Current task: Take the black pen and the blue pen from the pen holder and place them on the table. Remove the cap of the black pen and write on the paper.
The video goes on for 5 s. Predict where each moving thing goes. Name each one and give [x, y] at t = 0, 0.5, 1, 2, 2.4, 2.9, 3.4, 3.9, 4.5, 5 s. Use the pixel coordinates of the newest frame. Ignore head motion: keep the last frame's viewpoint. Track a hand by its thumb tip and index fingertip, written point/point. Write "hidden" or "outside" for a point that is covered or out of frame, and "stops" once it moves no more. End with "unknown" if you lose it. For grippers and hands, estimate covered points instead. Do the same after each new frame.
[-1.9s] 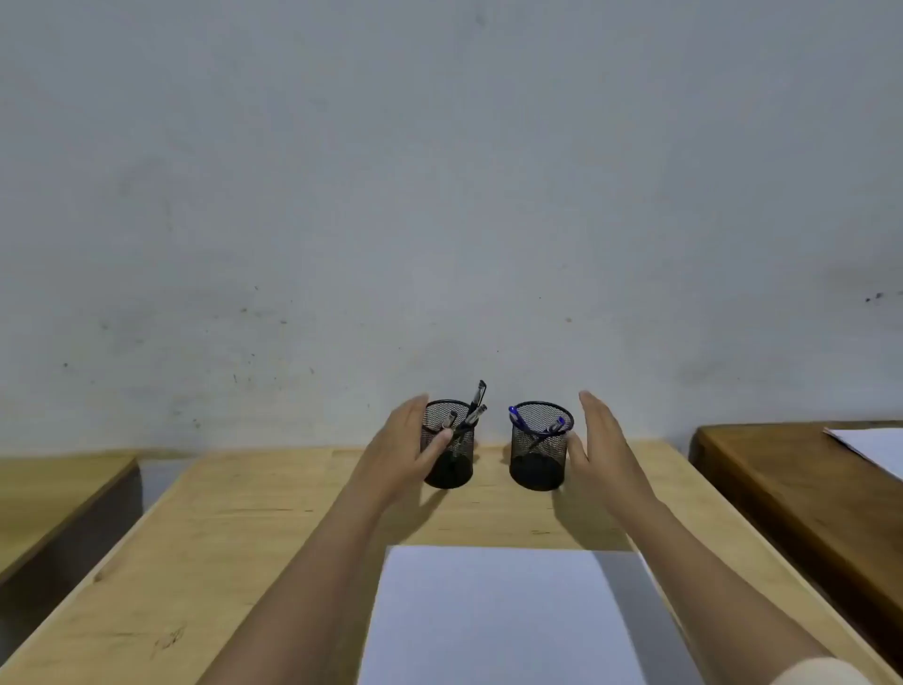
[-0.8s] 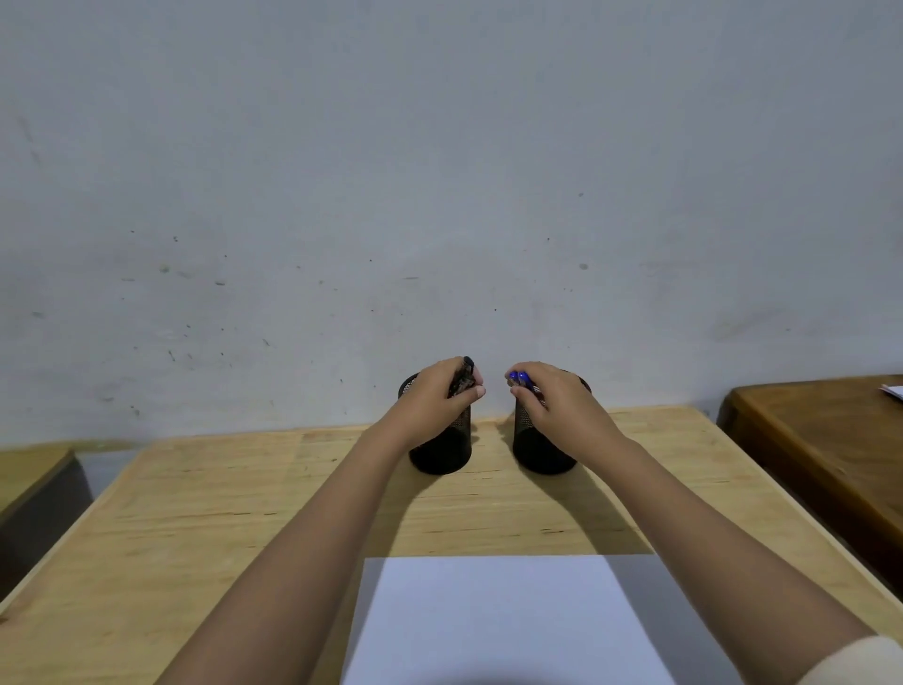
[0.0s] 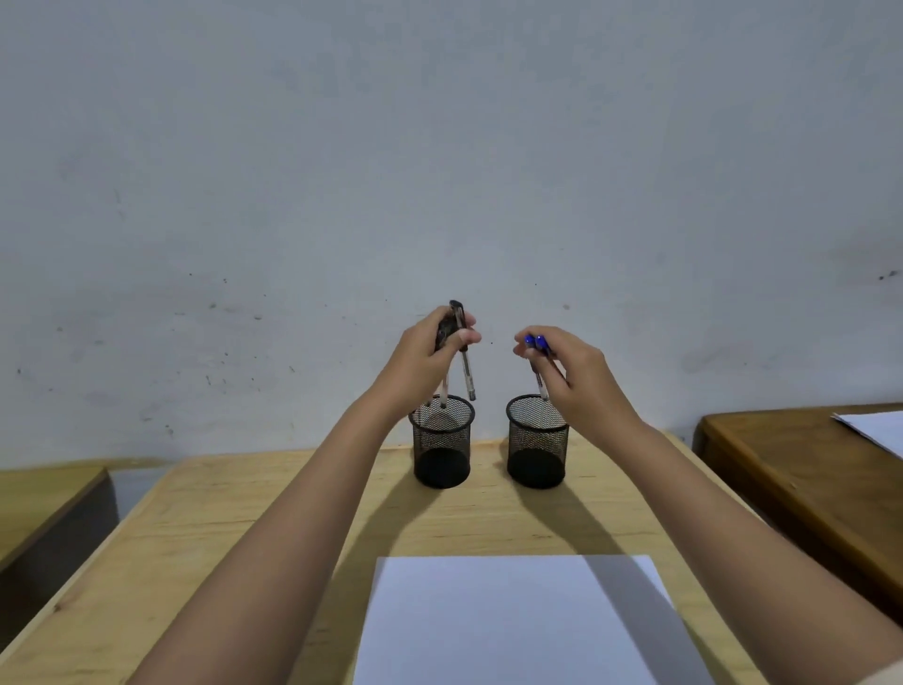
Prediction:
bunch of black pens: [453, 350] [453, 488] [466, 501] [414, 514] stops
bunch of blue pens: [542, 362] [532, 486] [544, 503] [568, 509] stops
black pen: hidden hidden hidden [415, 520] [408, 513] [450, 460] [468, 513] [463, 493] [585, 486] [503, 526]
black pen cap: hidden hidden hidden hidden hidden [411, 515] [397, 525] [396, 513] [228, 539] [338, 563]
left hand: [466, 331]/[474, 325] [483, 476]/[487, 476] [485, 519]/[483, 505] [330, 543]/[316, 504] [323, 554]/[306, 512] [318, 559]/[301, 525] [384, 529]/[394, 520] [382, 519]/[390, 507] [210, 542]/[219, 525] [329, 564]/[330, 555]
right hand: [531, 349]/[516, 339] [533, 488]/[520, 489] [517, 507]/[509, 504] [449, 513]/[436, 495] [431, 509]/[419, 500] [421, 493]/[430, 489] [417, 531]/[426, 514] [424, 506]/[420, 495] [547, 482]/[550, 469] [446, 535]/[446, 516]

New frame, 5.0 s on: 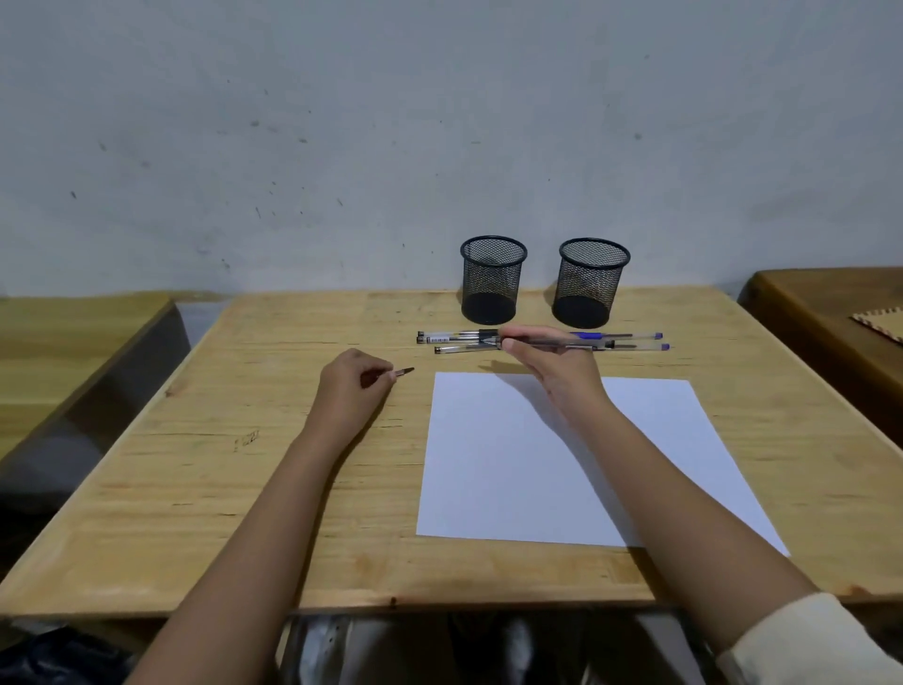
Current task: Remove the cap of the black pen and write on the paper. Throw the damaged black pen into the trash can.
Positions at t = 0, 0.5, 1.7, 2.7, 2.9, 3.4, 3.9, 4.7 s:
black pen: [557, 342] [523, 341] [483, 333] [480, 332] [493, 340] [527, 330] [566, 336] [598, 296]
black pen cap: [401, 373] [390, 369] [390, 369] [390, 369] [390, 369] [390, 369] [404, 366] [536, 299]
left hand: [393, 373]/[393, 368] [450, 417]/[444, 379] [449, 426]/[441, 381] [450, 426]/[442, 379] [450, 427]/[442, 381] [433, 400]/[429, 381] [398, 363]/[397, 362] [535, 309]/[541, 293]
right hand: [503, 347]/[503, 333] [468, 352]/[478, 350] [445, 362]/[469, 350] [445, 360]/[469, 351] [445, 346]/[468, 342] [485, 336]/[484, 327] [518, 344]/[517, 336] [559, 300]/[559, 291]

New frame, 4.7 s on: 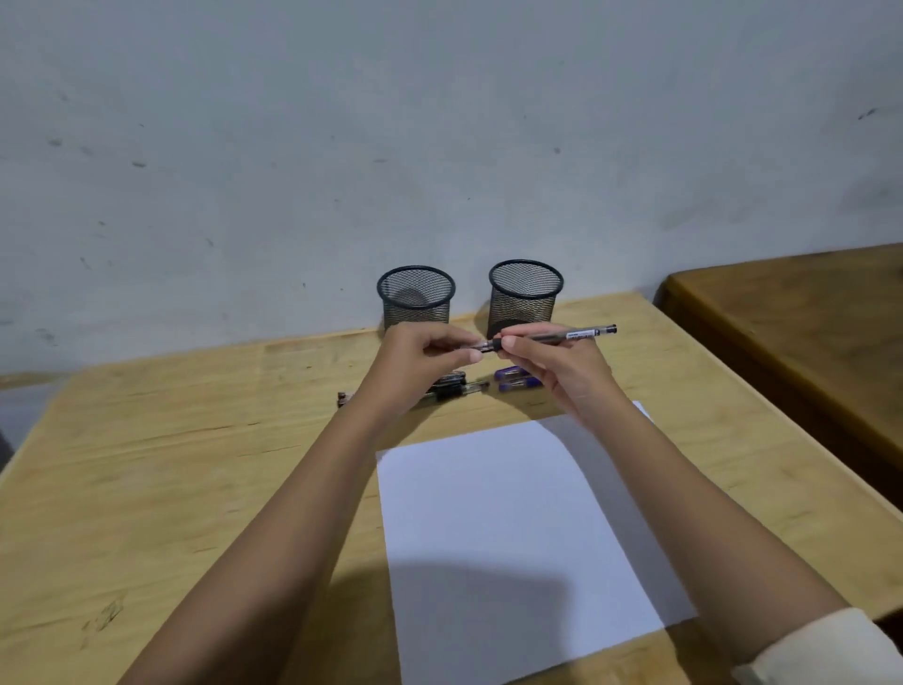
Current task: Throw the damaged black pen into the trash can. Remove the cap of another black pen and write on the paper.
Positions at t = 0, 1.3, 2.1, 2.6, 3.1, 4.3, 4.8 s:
black pen: [547, 338] outside outside hidden hidden hidden hidden
black pen: hidden hidden hidden hidden hidden [426, 400] [399, 381]
left hand: [478, 357]/[483, 338] outside outside outside outside [359, 426]/[323, 388] [357, 441]/[331, 416]
right hand: [505, 345]/[504, 334] outside outside outside outside [438, 389]/[424, 385] [416, 386]/[407, 383]

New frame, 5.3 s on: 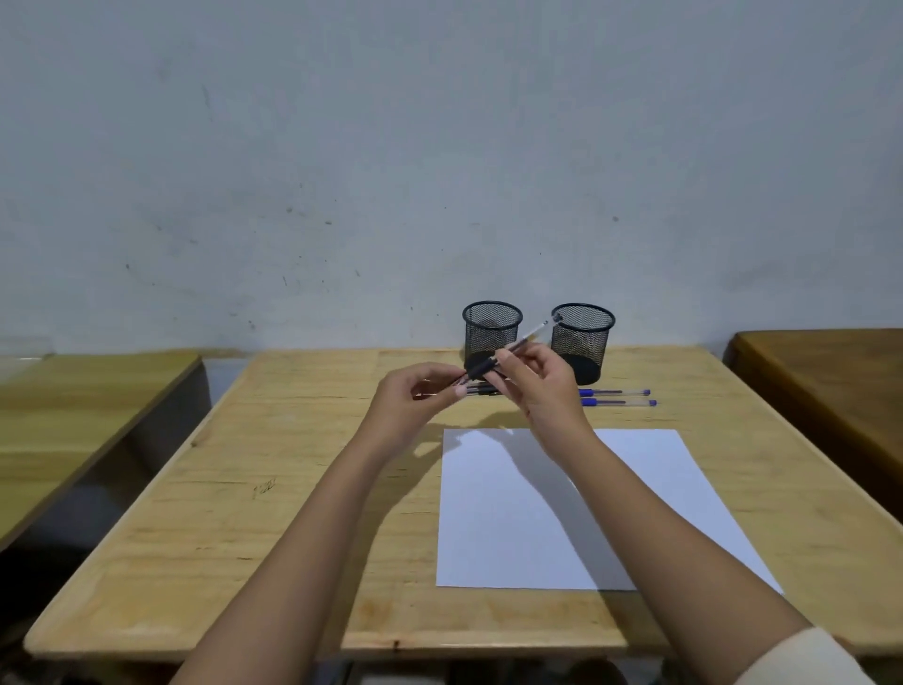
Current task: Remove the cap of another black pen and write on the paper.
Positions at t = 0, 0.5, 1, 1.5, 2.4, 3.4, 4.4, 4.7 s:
black pen: [508, 350] [517, 350] [533, 359] [549, 382] [491, 390] [481, 393] [482, 393] [498, 394]
black pen cap: [467, 379] [455, 365] [452, 368] [405, 416] [394, 410] stops
left hand: [464, 389]/[467, 375] [457, 374]/[462, 358] [445, 376]/[451, 364] [399, 420]/[401, 413] [449, 467]/[436, 423] stops
right hand: [499, 354]/[504, 356] [485, 361]/[489, 353] [491, 372]/[498, 360] [509, 383]/[508, 372] [453, 414]/[475, 404] [450, 416]/[473, 407] [453, 418]/[475, 407] [459, 412]/[480, 406]

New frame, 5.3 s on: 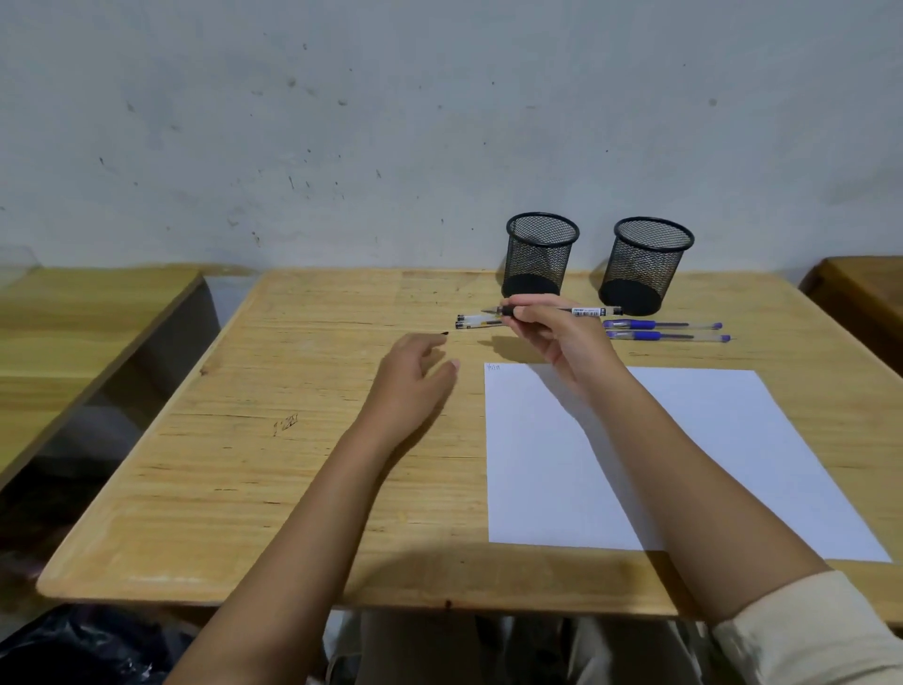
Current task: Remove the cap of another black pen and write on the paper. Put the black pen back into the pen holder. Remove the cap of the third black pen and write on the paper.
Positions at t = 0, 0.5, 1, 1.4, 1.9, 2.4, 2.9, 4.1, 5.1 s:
black pen: [555, 311] [584, 327] [596, 321] [602, 317] [561, 302] [601, 203] [587, 201] [553, 246] [553, 246]
black pen: hidden hidden hidden hidden hidden hidden hidden [507, 319] [563, 282]
black pen cap: [440, 335] [460, 339] [526, 324] [539, 325] [509, 301] [630, 144] [610, 165] hidden hidden
left hand: [454, 357]/[445, 334] [455, 341]/[458, 337] [514, 334]/[517, 321] [522, 325]/[533, 324] [493, 304]/[503, 299] [528, 195]/[524, 195] [544, 238]/[528, 215] [454, 342]/[425, 310] [485, 298]/[498, 294]
right hand: [517, 313]/[507, 306] [548, 327]/[540, 322] [557, 323]/[552, 313] [562, 328]/[555, 311] [579, 305]/[572, 289] [573, 244]/[588, 221] [571, 203]/[569, 205] [518, 320]/[510, 320] [520, 295]/[531, 281]

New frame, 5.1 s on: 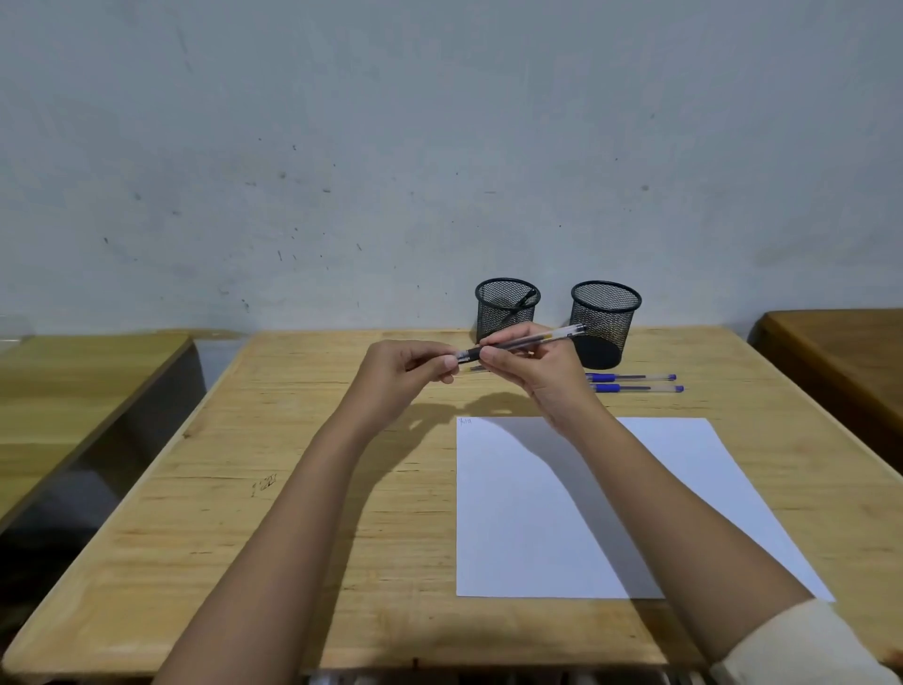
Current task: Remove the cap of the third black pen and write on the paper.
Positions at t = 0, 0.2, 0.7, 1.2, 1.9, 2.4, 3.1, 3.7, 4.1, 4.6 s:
black pen: [519, 345] [510, 354] [560, 371] [516, 382] [522, 386] [515, 384] [516, 381] [517, 381] [538, 390] [545, 366]
black pen cap: [463, 357] [451, 369] [407, 402] [403, 403] [398, 405] [398, 405] [398, 405] [398, 405] [398, 405] hidden
left hand: [451, 361]/[462, 357] [444, 372]/[456, 367] [402, 406]/[403, 394] [434, 417]/[430, 407] [466, 453]/[460, 412] [464, 453]/[460, 411] [465, 452]/[459, 410] [465, 453]/[459, 410] [465, 454]/[459, 412] [437, 416]/[425, 380]
right hand: [483, 357]/[491, 344] [473, 369]/[477, 356] [525, 374]/[520, 362] [474, 391]/[474, 388] [479, 411]/[502, 401] [475, 408]/[498, 399] [480, 407]/[504, 400] [485, 407]/[507, 399] [486, 392]/[508, 389] [507, 366]/[505, 360]

